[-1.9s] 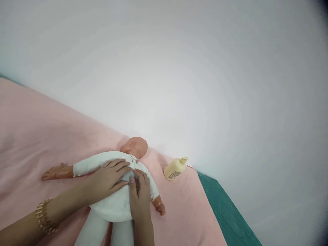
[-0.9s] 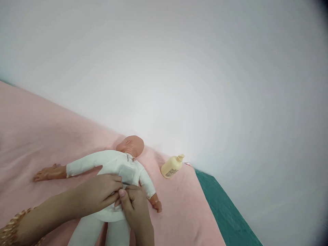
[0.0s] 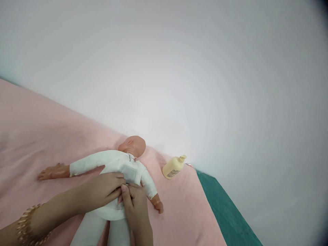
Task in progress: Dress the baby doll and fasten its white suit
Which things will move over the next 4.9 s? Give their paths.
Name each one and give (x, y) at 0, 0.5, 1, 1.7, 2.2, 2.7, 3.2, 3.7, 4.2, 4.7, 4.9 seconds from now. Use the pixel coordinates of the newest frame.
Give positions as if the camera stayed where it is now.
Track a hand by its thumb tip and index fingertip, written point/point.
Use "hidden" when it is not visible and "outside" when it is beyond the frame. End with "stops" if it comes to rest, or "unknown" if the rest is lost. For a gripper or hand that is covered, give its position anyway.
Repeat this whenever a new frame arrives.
left hand: (124, 188)/(120, 198) (125, 187)/(122, 196) (125, 186)/(119, 196) (124, 186)/(119, 196) (125, 186)/(119, 195) (127, 183)/(122, 191) (125, 181)/(121, 188) (123, 178)/(125, 182) (122, 175)/(129, 170) (126, 177)/(129, 167) (125, 177)/(129, 168)
right hand: (124, 184)/(120, 206) (124, 183)/(121, 205) (124, 182)/(122, 203) (125, 182)/(123, 202) (124, 182)/(122, 202) (128, 181)/(124, 198) (128, 181)/(123, 191) (131, 179)/(125, 184) (130, 178)/(130, 169) stops

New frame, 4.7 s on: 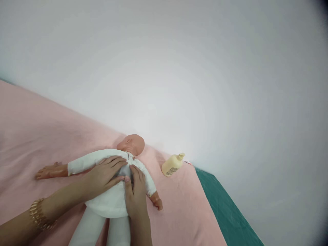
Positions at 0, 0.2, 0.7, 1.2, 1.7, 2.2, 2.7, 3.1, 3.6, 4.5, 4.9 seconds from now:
left hand: (125, 175)/(127, 165) (124, 175)/(128, 166) (124, 175)/(128, 163) (124, 175)/(128, 162) (123, 176)/(130, 169) (123, 178)/(129, 181) (123, 180)/(128, 183) stops
right hand: (128, 176)/(129, 165) (128, 176)/(129, 165) (127, 176)/(129, 165) (126, 173)/(128, 163) (134, 175)/(127, 172) (137, 178)/(126, 183) (134, 177)/(125, 184) stops

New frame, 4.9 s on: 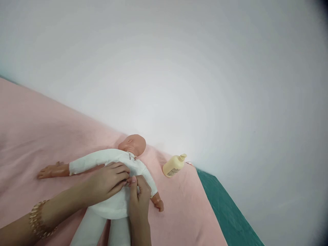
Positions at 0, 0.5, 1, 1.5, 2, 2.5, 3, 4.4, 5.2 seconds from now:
left hand: (126, 181)/(130, 185) (126, 181)/(130, 184) (127, 186)/(131, 190) (123, 201)/(112, 211) (125, 194)/(118, 205) (125, 191)/(117, 201) (125, 190)/(119, 200) (127, 181)/(124, 187) (125, 180)/(130, 178)
right hand: (135, 178)/(126, 186) (134, 177)/(126, 186) (137, 182)/(128, 190) (122, 193)/(128, 212) (127, 186)/(128, 204) (126, 183)/(122, 204) (126, 182)/(124, 201) (133, 178)/(125, 186) (131, 178)/(130, 169)

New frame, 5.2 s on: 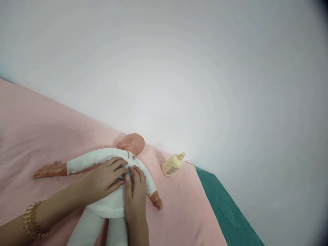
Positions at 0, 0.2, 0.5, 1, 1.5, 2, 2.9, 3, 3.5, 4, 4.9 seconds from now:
left hand: (123, 178)/(128, 177) (123, 178)/(129, 176) (123, 179)/(128, 177) (123, 178)/(129, 176) (123, 179)/(130, 174) (123, 178)/(132, 171) (121, 172)/(128, 164) (120, 171)/(127, 164) (121, 171)/(125, 161) (123, 172)/(127, 170) (126, 181)/(121, 189)
right hand: (129, 176)/(128, 168) (128, 177)/(128, 167) (127, 177)/(128, 167) (127, 177)/(127, 167) (127, 177)/(127, 168) (128, 175)/(128, 167) (126, 173)/(128, 162) (126, 173)/(127, 163) (125, 173)/(129, 161) (133, 176)/(126, 174) (130, 179)/(125, 193)

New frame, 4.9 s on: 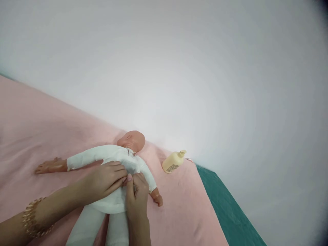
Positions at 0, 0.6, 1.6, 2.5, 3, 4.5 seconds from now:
left hand: (126, 178)/(122, 186) (126, 176)/(122, 184) (126, 175)/(122, 184) (126, 175)/(122, 184) (124, 173)/(123, 180) (123, 169)/(129, 160)
right hand: (131, 176)/(125, 189) (129, 175)/(125, 189) (129, 175)/(125, 188) (129, 175)/(125, 188) (126, 175)/(117, 181) (124, 170)/(126, 160)

